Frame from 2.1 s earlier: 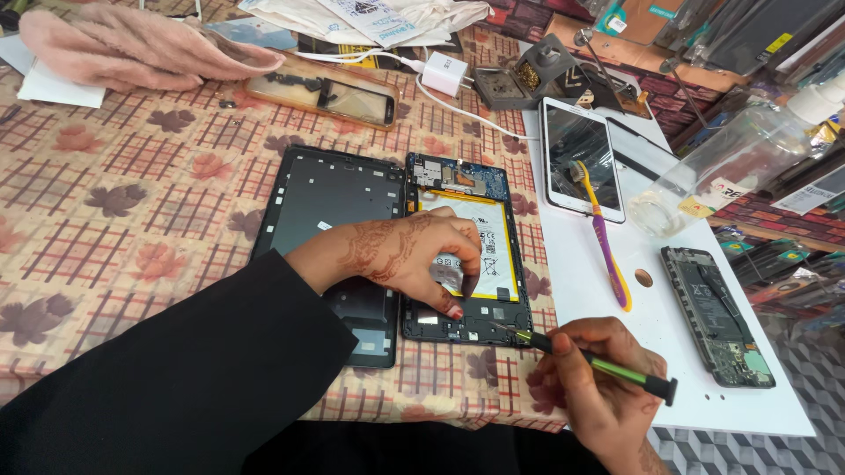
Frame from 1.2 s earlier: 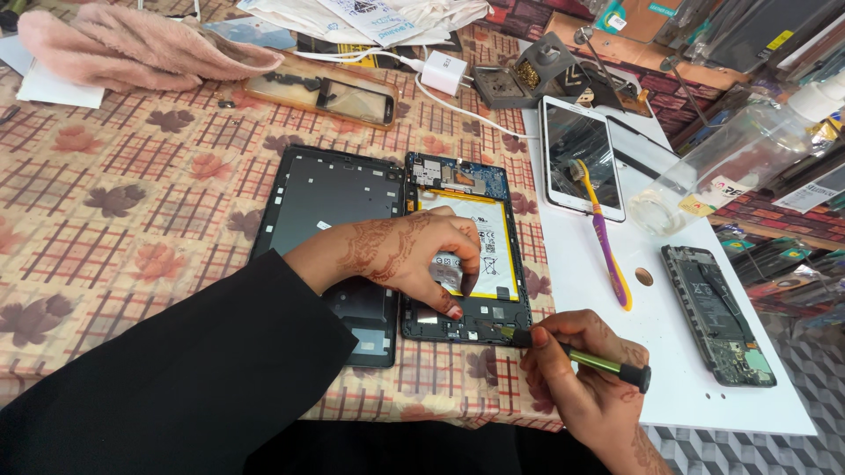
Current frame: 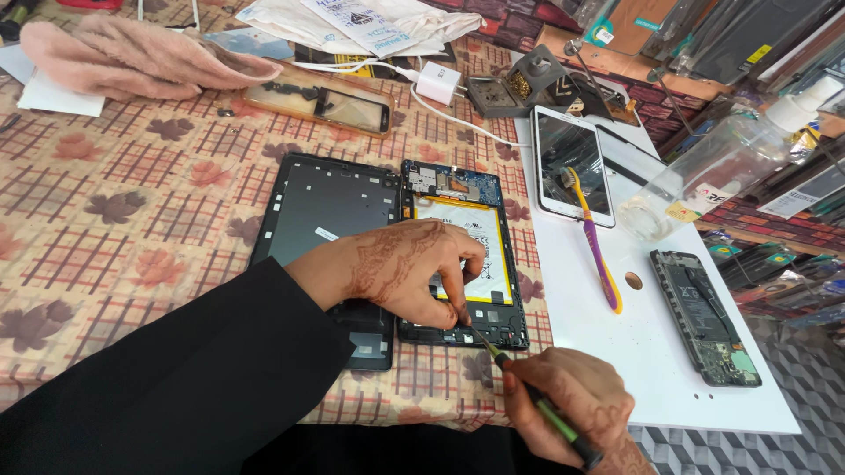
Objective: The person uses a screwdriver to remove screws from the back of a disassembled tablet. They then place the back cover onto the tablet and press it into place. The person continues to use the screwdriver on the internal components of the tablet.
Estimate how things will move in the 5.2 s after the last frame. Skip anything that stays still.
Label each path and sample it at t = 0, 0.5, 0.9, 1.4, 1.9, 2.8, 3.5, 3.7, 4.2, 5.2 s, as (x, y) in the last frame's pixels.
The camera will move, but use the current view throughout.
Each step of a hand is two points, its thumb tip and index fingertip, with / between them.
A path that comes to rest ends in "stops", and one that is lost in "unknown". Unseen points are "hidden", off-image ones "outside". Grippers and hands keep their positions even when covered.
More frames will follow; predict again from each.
green and black precision screwdriver: (531, 391) (562, 321) (556, 321) (555, 322) (555, 322) (556, 324) (528, 291) (517, 297) (509, 288) (529, 295)
left hand: (441, 322)/(461, 322) (447, 319)/(451, 314) (447, 320)/(450, 317) (446, 317)/(451, 318) (447, 318)/(450, 319) (447, 317)/(463, 323) (441, 313)/(460, 319) (441, 301)/(453, 304) (340, 166)/(355, 151) (366, 210)/(367, 190)
right hand: (510, 369)/(516, 363) (553, 322)/(604, 269) (554, 332)/(636, 315) (555, 334)/(635, 316) (554, 336)/(638, 318) (553, 336)/(635, 318) (511, 311)/(578, 269) (504, 327)/(565, 270) (506, 311)/(549, 256) (503, 319)/(580, 263)

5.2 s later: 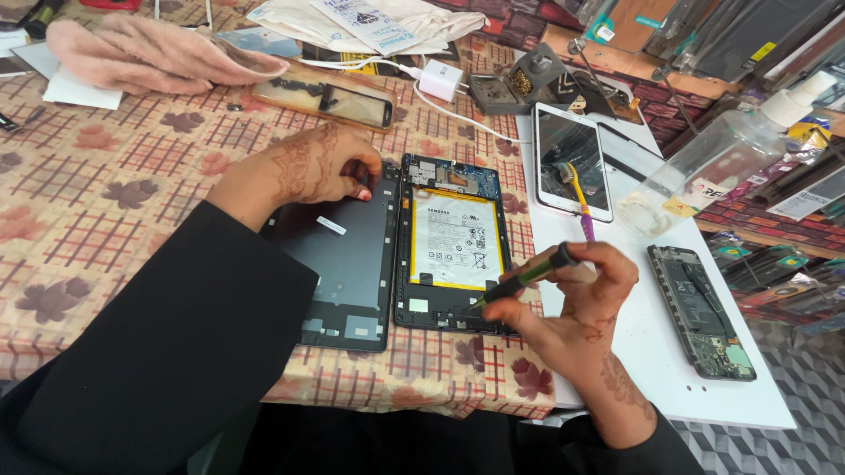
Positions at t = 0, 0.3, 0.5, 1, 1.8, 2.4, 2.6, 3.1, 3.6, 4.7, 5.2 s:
green and black precision screwdriver: (519, 281) (517, 281) (516, 274) (514, 276) (512, 272) (509, 288) (506, 304) (504, 266) (510, 265) (549, 252) (548, 259)
left hand: (367, 201)/(368, 181) (370, 199)/(369, 189) (369, 195)/(369, 188) (394, 193)/(396, 183) (437, 248)/(444, 241) (433, 257)/(445, 242) (431, 257)/(443, 239) (433, 262)/(440, 252) (430, 257)/(438, 251) (426, 290)/(431, 241) (430, 286)/(433, 239)
right hand: (494, 305)/(569, 249) (495, 297)/(567, 247) (504, 301)/(565, 241) (513, 291)/(566, 244) (503, 290)/(556, 234) (487, 305)/(553, 260) (471, 332)/(552, 286) (517, 271)/(588, 238) (531, 277)/(551, 268) (606, 234)/(598, 224) (609, 218)/(586, 210)

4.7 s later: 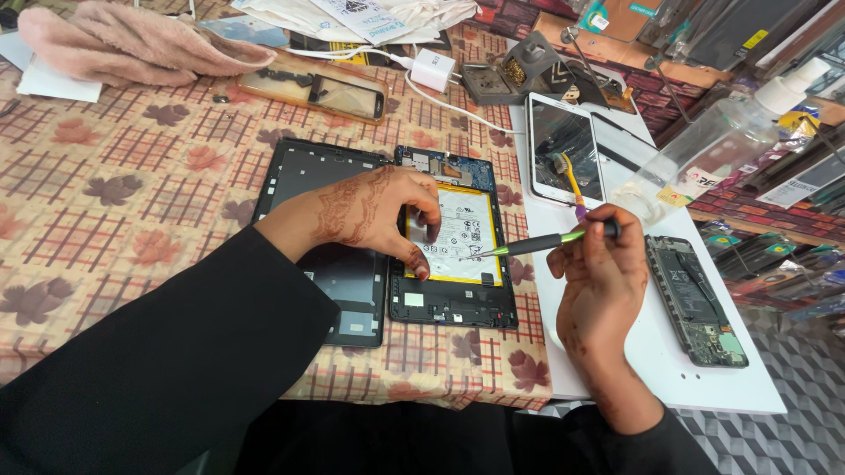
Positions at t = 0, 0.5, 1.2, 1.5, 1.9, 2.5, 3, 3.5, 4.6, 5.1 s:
green and black precision screwdriver: (544, 243) (543, 250) (566, 276) (568, 277) (570, 277) (568, 277) (567, 276) (552, 249) (531, 234) (525, 238)
left hand: (421, 283)/(425, 234) (425, 280)/(427, 232) (430, 284)/(426, 236) (430, 286)/(424, 236) (431, 285)/(426, 235) (434, 282)/(426, 235) (403, 127)/(402, 133) (371, 77)/(377, 78) (443, 247)/(442, 234) (443, 250)/(447, 231)
right hand: (601, 224)/(593, 215) (604, 208)/(580, 200) (625, 230)/(603, 221) (626, 229)/(602, 226) (624, 229)/(605, 231) (620, 229)/(600, 231) (627, 227)/(605, 230) (619, 223)/(600, 231) (596, 225)/(579, 224) (590, 231)/(576, 228)

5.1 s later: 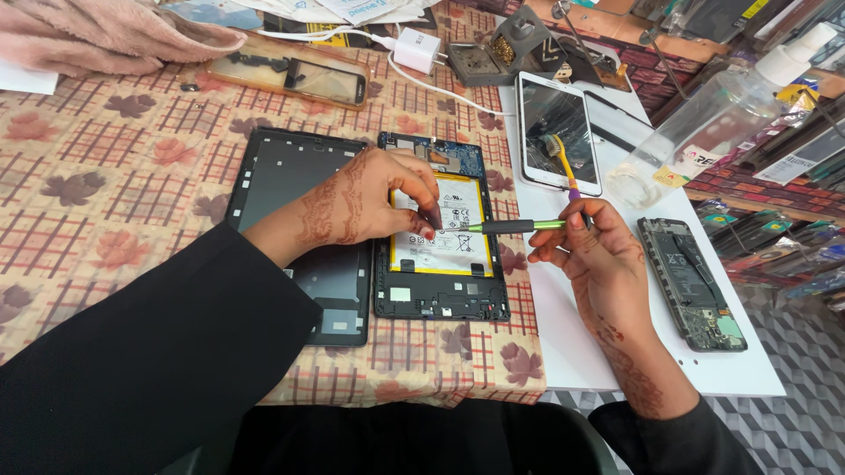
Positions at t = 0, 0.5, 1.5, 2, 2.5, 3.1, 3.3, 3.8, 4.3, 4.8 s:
green and black precision screwdriver: (514, 226) (514, 227) (531, 239) (543, 269) (577, 255) (582, 254) (575, 250) (534, 268) (514, 273) (513, 268)
left hand: (430, 240)/(434, 221) (431, 241)/(436, 222) (439, 243)/(439, 223) (461, 250)/(457, 232) (472, 266)/(476, 245) (463, 258)/(468, 237) (461, 261)/(467, 241) (438, 245)/(440, 226) (425, 249)/(427, 220) (424, 251)/(430, 198)
right hand: (580, 217)/(565, 215) (579, 217)/(566, 215) (558, 245)/(588, 228) (562, 281)/(643, 298) (559, 264)/(656, 265) (561, 259)/(665, 259) (557, 256)/(657, 255) (522, 278)/(604, 263) (506, 287)/(579, 270) (506, 282)/(580, 269)

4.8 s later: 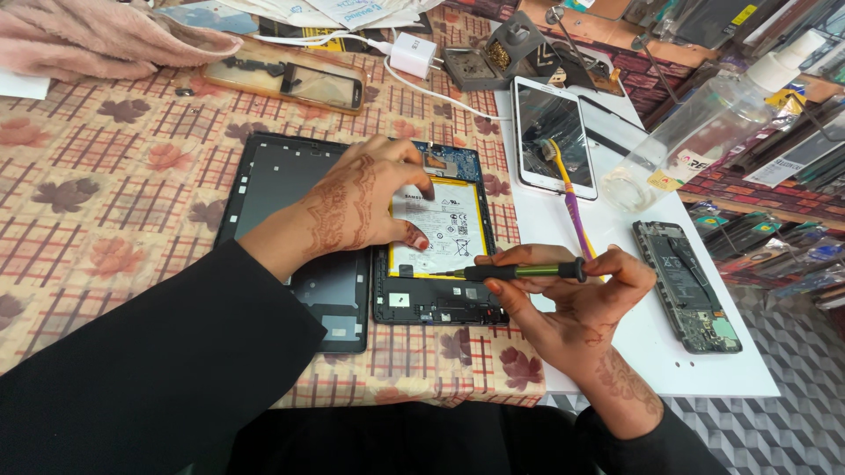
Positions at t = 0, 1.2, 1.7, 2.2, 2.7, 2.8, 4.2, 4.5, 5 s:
green and black precision screwdriver: (510, 272) (489, 314) (503, 310) (578, 280) (572, 282) (571, 281) (565, 282) (554, 296) (559, 319)
left hand: (420, 255)/(426, 201) (420, 254)/(405, 152) (419, 254)/(407, 157) (419, 253)/(410, 156) (421, 251)/(409, 157) (422, 252)/(409, 158) (424, 247)/(432, 181) (426, 249)/(433, 184) (440, 337)/(469, 325)
right hand: (502, 285)/(576, 272) (479, 330)/(566, 315) (491, 323)/(579, 311) (568, 280)/(654, 264) (565, 280)/(646, 256) (563, 280)/(642, 255) (556, 281)/(631, 259) (544, 307)/(612, 280) (519, 337)/(625, 309)

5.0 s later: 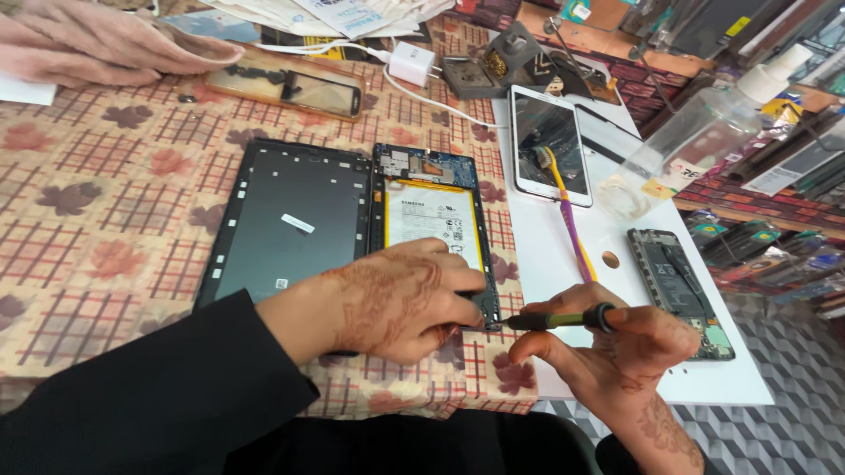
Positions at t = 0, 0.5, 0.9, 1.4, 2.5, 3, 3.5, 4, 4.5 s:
green and black precision screwdriver: (551, 321) (543, 293) (543, 302) (533, 295) (552, 310) (552, 310) (543, 301) (537, 295) (531, 300)
left hand: (435, 340)/(463, 328) (436, 341)/(456, 333) (435, 343)/(450, 334) (423, 334)/(441, 328) (420, 335)/(458, 333) (433, 340)/(462, 335) (427, 345)/(458, 337) (439, 334)/(461, 313) (316, 170)/(337, 119)
right hand: (512, 339)/(615, 310) (526, 318)/(612, 265) (530, 337)/(616, 283) (529, 325)/(586, 280) (514, 334)/(616, 286) (523, 343)/(611, 291) (510, 331)/(588, 275) (524, 327)/(585, 284) (526, 331)/(581, 283)

